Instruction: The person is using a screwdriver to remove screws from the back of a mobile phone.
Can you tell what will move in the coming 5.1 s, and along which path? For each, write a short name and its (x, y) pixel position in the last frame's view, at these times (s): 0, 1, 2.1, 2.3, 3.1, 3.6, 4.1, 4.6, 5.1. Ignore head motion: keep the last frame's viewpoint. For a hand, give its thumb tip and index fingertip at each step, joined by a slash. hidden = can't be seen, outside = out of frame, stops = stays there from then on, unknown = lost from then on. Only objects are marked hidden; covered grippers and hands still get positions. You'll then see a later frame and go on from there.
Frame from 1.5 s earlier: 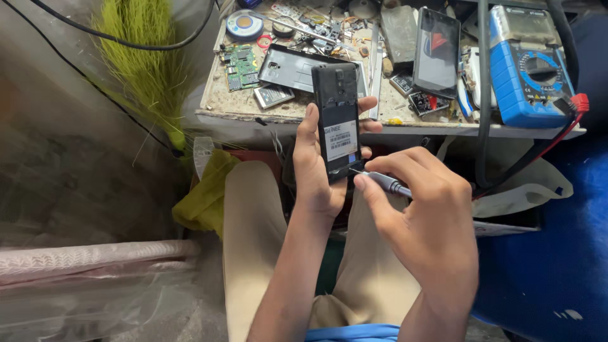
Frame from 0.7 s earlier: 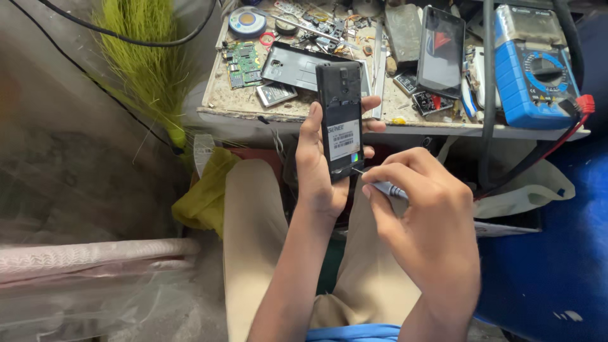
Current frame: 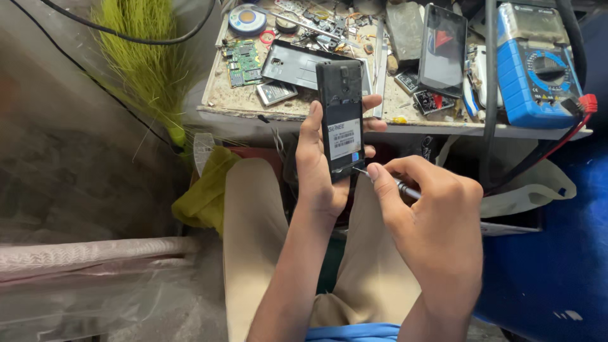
right hand: (374, 168)/(385, 168) (371, 172)/(380, 168) (370, 173)/(378, 168) (370, 183)/(374, 172) (372, 170)/(379, 166) (370, 185)/(372, 169) (369, 175)/(377, 164) (370, 185)/(372, 170) (365, 180)/(373, 161)

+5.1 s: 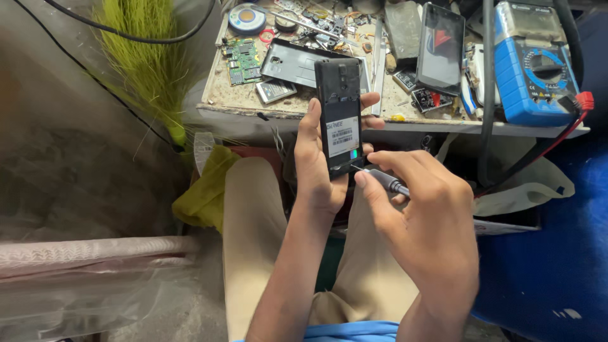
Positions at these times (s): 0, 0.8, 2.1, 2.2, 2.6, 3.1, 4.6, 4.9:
right hand: (363, 177)/(371, 158) (368, 188)/(364, 171) (366, 174)/(373, 160) (368, 171)/(376, 162) (369, 179)/(372, 165) (363, 180)/(368, 154) (372, 166)/(378, 160) (369, 178)/(374, 163)

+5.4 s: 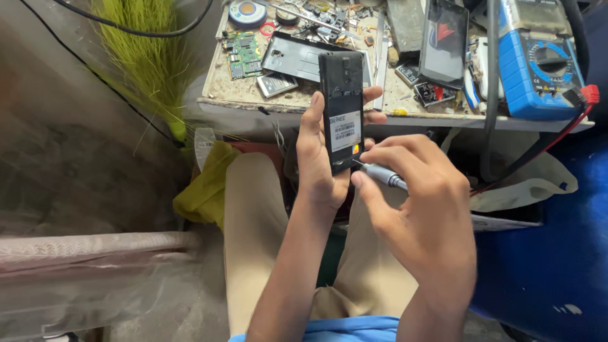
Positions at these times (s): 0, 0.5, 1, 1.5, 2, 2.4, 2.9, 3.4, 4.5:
right hand: (364, 178)/(369, 154) (370, 166)/(377, 156) (369, 172)/(376, 154) (372, 163)/(380, 152) (367, 175)/(374, 154) (368, 163)/(378, 152) (370, 177)/(373, 157) (373, 159)/(380, 154) (376, 162)/(380, 159)

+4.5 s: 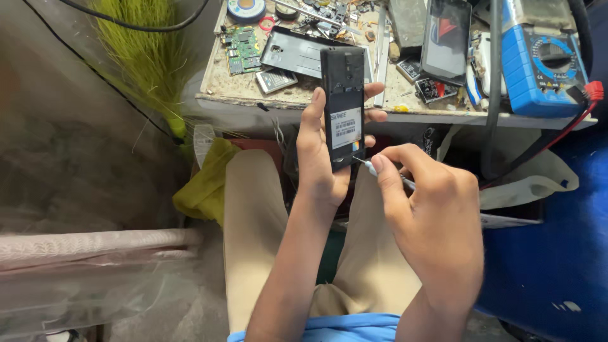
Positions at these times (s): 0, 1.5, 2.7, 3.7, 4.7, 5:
right hand: (377, 160)/(381, 157) (370, 178)/(368, 158) (366, 168)/(375, 152) (366, 175)/(370, 158) (368, 179)/(369, 163) (364, 171)/(370, 156)

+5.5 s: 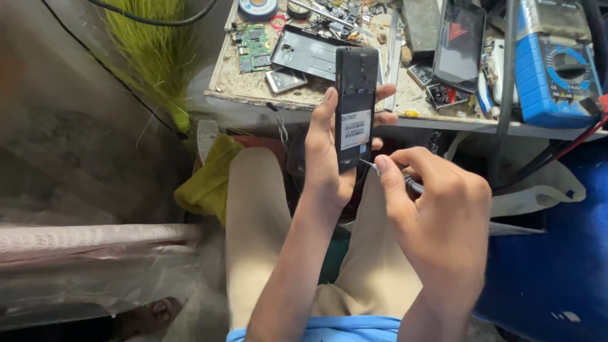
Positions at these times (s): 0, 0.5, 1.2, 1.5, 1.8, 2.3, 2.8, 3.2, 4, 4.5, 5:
right hand: (381, 161)/(389, 156) (380, 181)/(381, 162) (380, 169)/(385, 159) (379, 180)/(381, 163) (375, 178)/(380, 158) (380, 170)/(384, 159) (375, 181)/(382, 154) (375, 167)/(389, 150) (378, 164)/(392, 150) (378, 168)/(391, 155) (378, 169)/(391, 155)

